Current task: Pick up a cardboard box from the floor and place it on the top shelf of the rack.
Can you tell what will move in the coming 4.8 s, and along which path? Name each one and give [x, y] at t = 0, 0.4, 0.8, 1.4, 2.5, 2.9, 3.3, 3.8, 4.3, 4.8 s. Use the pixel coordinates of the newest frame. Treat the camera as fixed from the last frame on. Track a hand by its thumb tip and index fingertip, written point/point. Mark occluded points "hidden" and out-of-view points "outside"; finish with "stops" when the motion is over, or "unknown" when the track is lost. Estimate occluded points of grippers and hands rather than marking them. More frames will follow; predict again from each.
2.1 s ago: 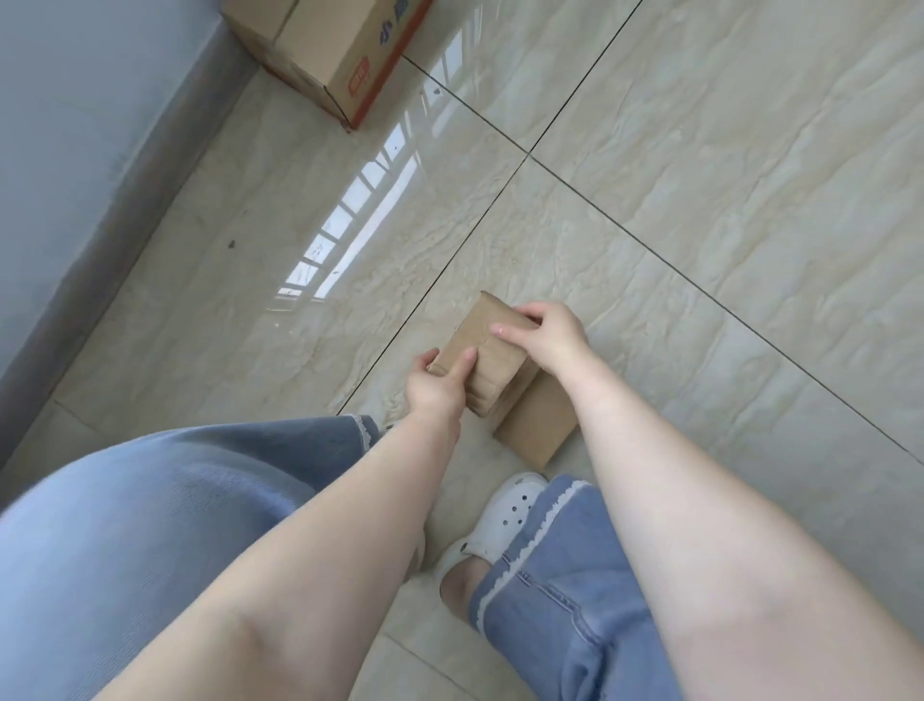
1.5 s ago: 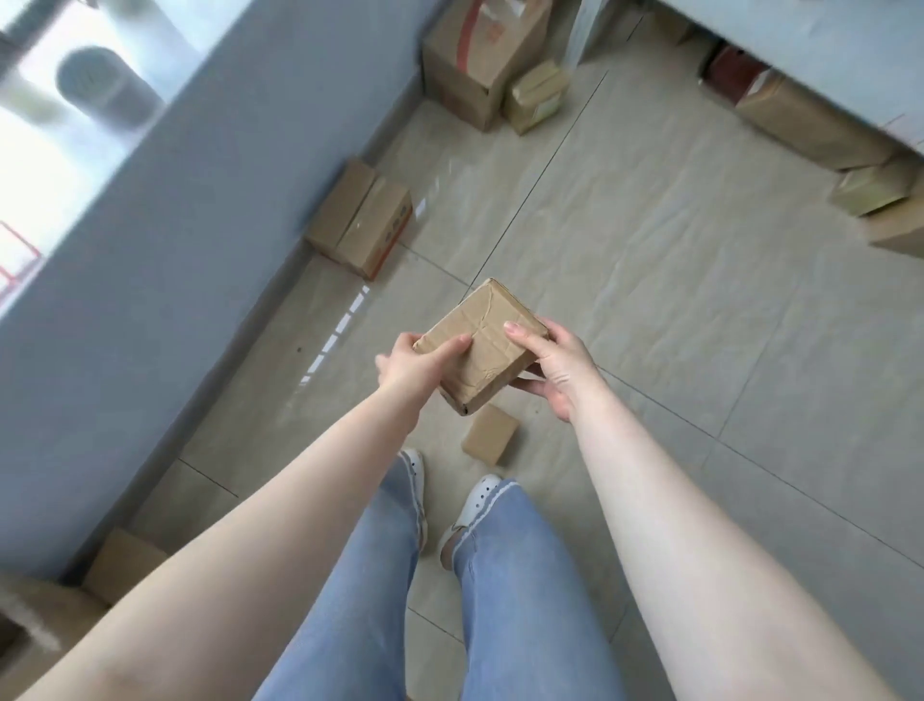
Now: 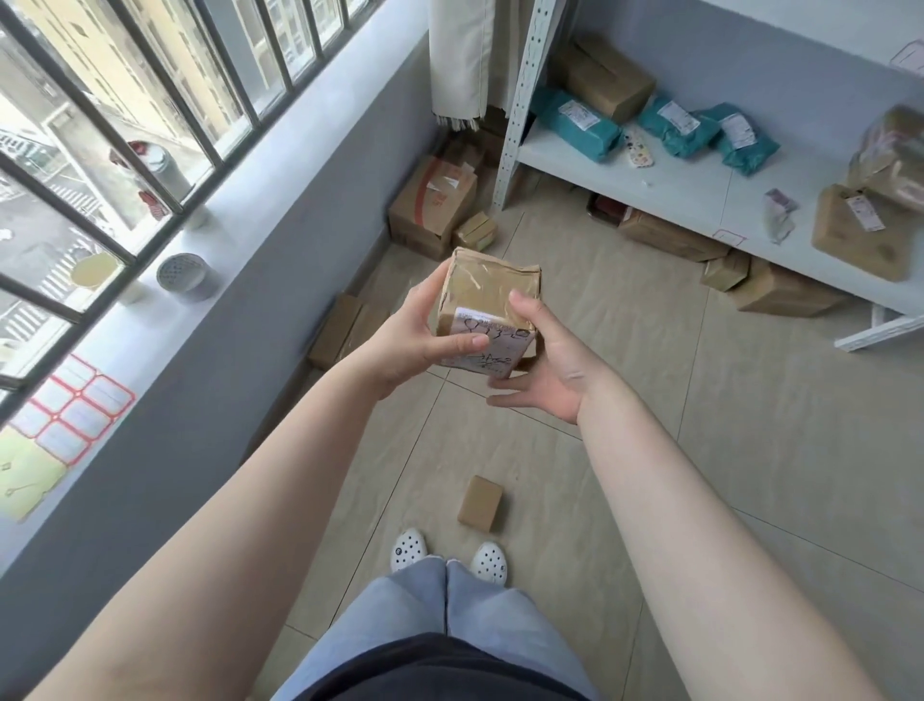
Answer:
narrow cardboard box with scribbled label: [488, 312] [480, 333] [500, 302] [487, 351] [500, 286] [544, 252] [630, 203] [695, 180] [727, 208] [804, 119]
left hand: [496, 337]/[484, 268] [489, 306]/[483, 293] [491, 312]/[459, 279] [475, 348]/[456, 229] [481, 293]/[492, 267] [538, 270]/[536, 239] [626, 215]/[616, 194] [691, 190]/[673, 180] [726, 220]/[697, 208] [803, 130]/[765, 124]
right hand: [504, 297]/[486, 320] [507, 281]/[491, 292] [526, 289]/[511, 301] [493, 372]/[512, 293] [509, 294]/[509, 291] [550, 260]/[548, 257] [634, 212]/[627, 213] [694, 188]/[684, 192] [731, 212]/[725, 215] [805, 122]/[791, 128]

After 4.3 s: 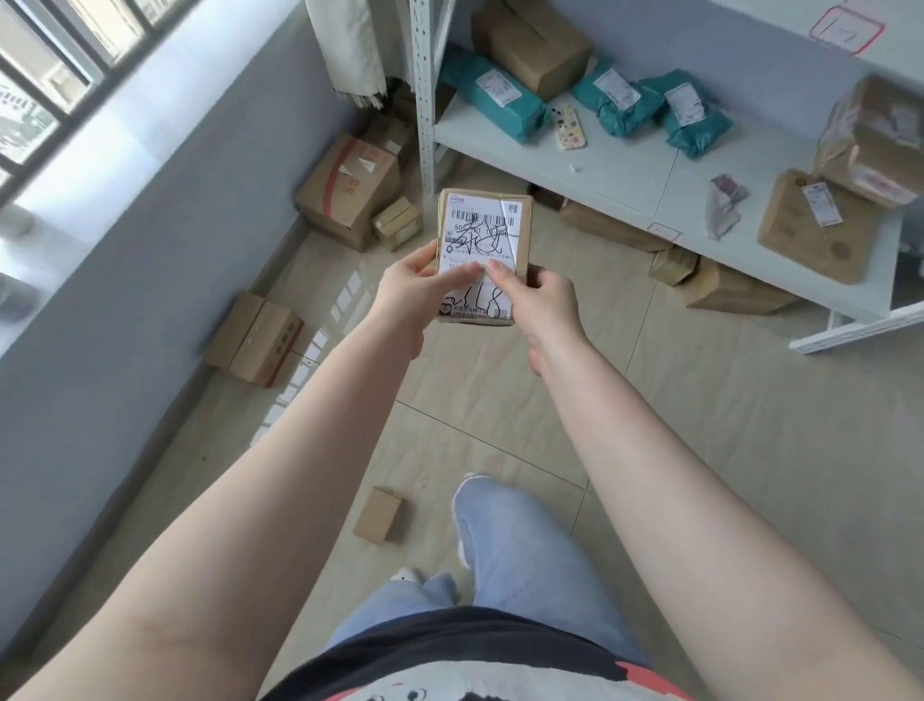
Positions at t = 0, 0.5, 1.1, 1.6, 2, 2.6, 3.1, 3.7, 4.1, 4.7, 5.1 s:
narrow cardboard box with scribbled label: [481, 256] [589, 147] outside outside outside outside outside outside outside stops
left hand: [480, 271]/[468, 248] [605, 147]/[578, 134] outside outside outside outside outside outside outside outside outside
right hand: [489, 260]/[490, 261] [609, 136]/[603, 141] outside outside outside outside outside outside outside outside outside

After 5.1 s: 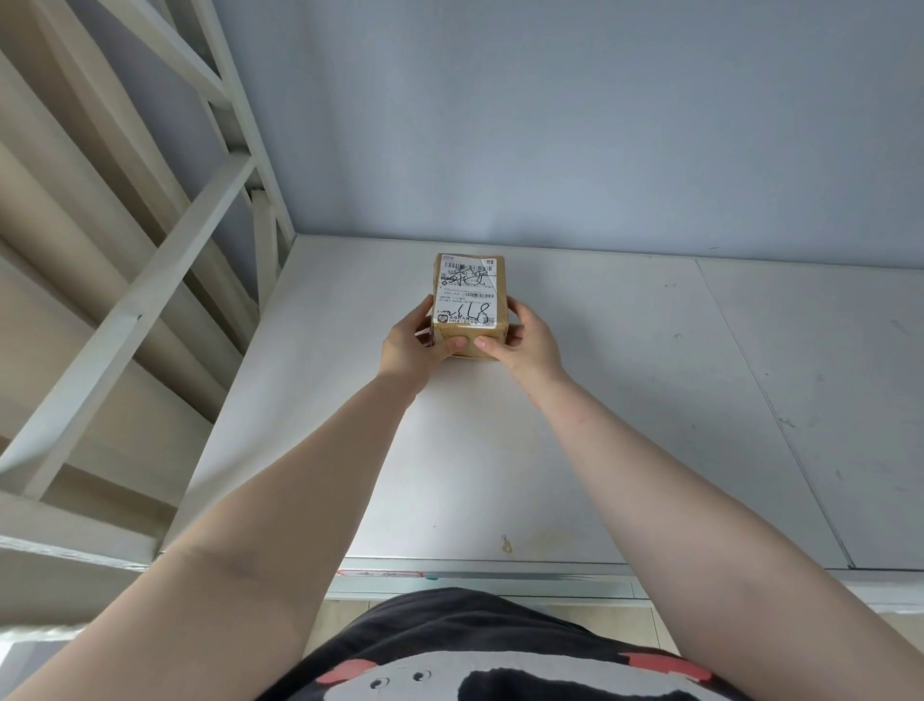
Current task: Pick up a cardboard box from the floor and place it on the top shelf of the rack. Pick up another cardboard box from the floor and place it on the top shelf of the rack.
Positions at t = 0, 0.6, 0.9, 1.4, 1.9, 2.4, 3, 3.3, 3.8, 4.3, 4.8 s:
left hand: [464, 343]/[441, 295] [440, 360]/[422, 354] [380, 418]/[382, 418] outside unknown
right hand: [469, 343]/[495, 300] [491, 362]/[503, 359] [422, 408]/[425, 406] outside outside unknown

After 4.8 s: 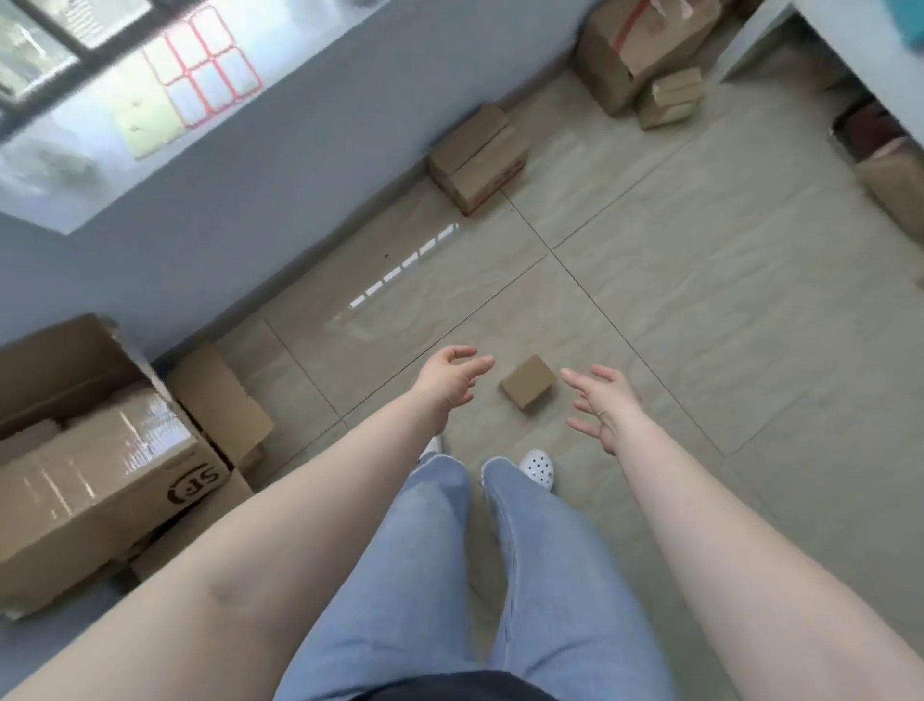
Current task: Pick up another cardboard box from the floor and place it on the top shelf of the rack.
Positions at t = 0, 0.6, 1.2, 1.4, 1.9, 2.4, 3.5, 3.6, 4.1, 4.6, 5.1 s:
small cardboard box with QR-code label: [527, 382] [527, 382] [529, 382] [530, 377] [559, 316] [642, 233] [619, 17] [616, 10] [653, 12] outside [607, 95]
left hand: [492, 360]/[477, 355] [527, 382]/[511, 377] [523, 378]/[510, 369] [525, 377]/[515, 368] [555, 314]/[529, 316] [644, 251]/[598, 220] outside outside outside outside [581, 67]/outside
right hand: [557, 373]/[587, 368] [548, 385]/[573, 387] [532, 374]/[556, 370] [533, 372]/[550, 368] [562, 312]/[591, 311] [675, 211]/[664, 229] outside outside outside outside/[716, 14] [626, 94]/outside

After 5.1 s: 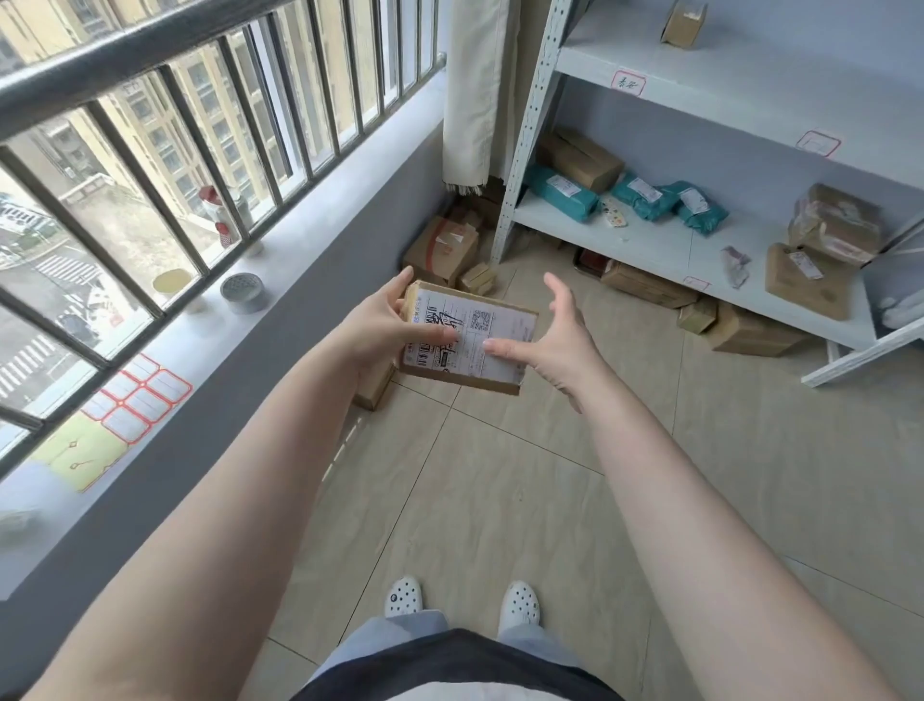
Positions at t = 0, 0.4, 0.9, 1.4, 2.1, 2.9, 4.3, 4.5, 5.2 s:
small cardboard box with QR-code label: [466, 338] [473, 351] [474, 301] [475, 289] [540, 265] [639, 141] outside outside outside
left hand: [457, 341]/[411, 272] [472, 322]/[426, 251] [469, 305]/[445, 290] [467, 291]/[455, 273] [537, 271]/[532, 256] [640, 143]/[632, 140] outside outside outside
right hand: [478, 344]/[545, 274] [476, 344]/[492, 311] [477, 305]/[505, 286] [476, 301]/[507, 276] [542, 273]/[561, 268] [646, 143]/[645, 147] outside outside outside

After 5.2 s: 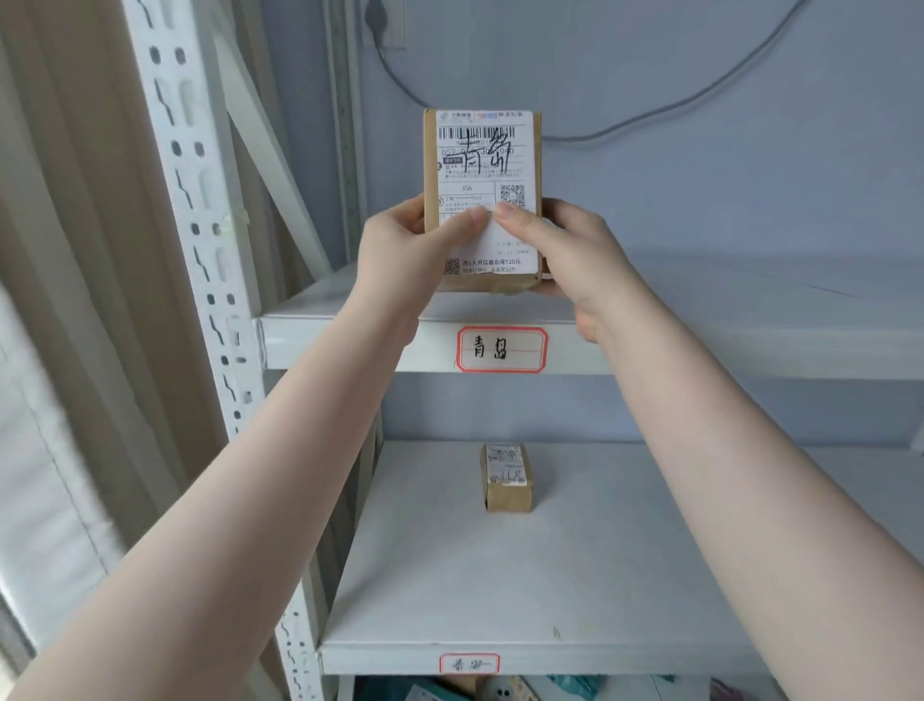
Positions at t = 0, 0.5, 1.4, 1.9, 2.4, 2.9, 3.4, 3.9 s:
small cardboard box with QR-code label: [482, 199] [521, 194] [509, 234] [510, 251] stops
left hand: [482, 213]/[481, 202] [527, 241]/[514, 201] [509, 237]/[481, 245] [509, 254]/[480, 263] [509, 254]/[477, 266] [509, 253]/[476, 264] [509, 251]/[473, 258] [511, 248]/[471, 244]
right hand: [497, 207]/[495, 204] [533, 175]/[524, 208] [513, 235]/[522, 249] [510, 255]/[524, 271] [508, 254]/[523, 269] [507, 254]/[525, 268] [503, 254]/[520, 267] [502, 253]/[518, 262]

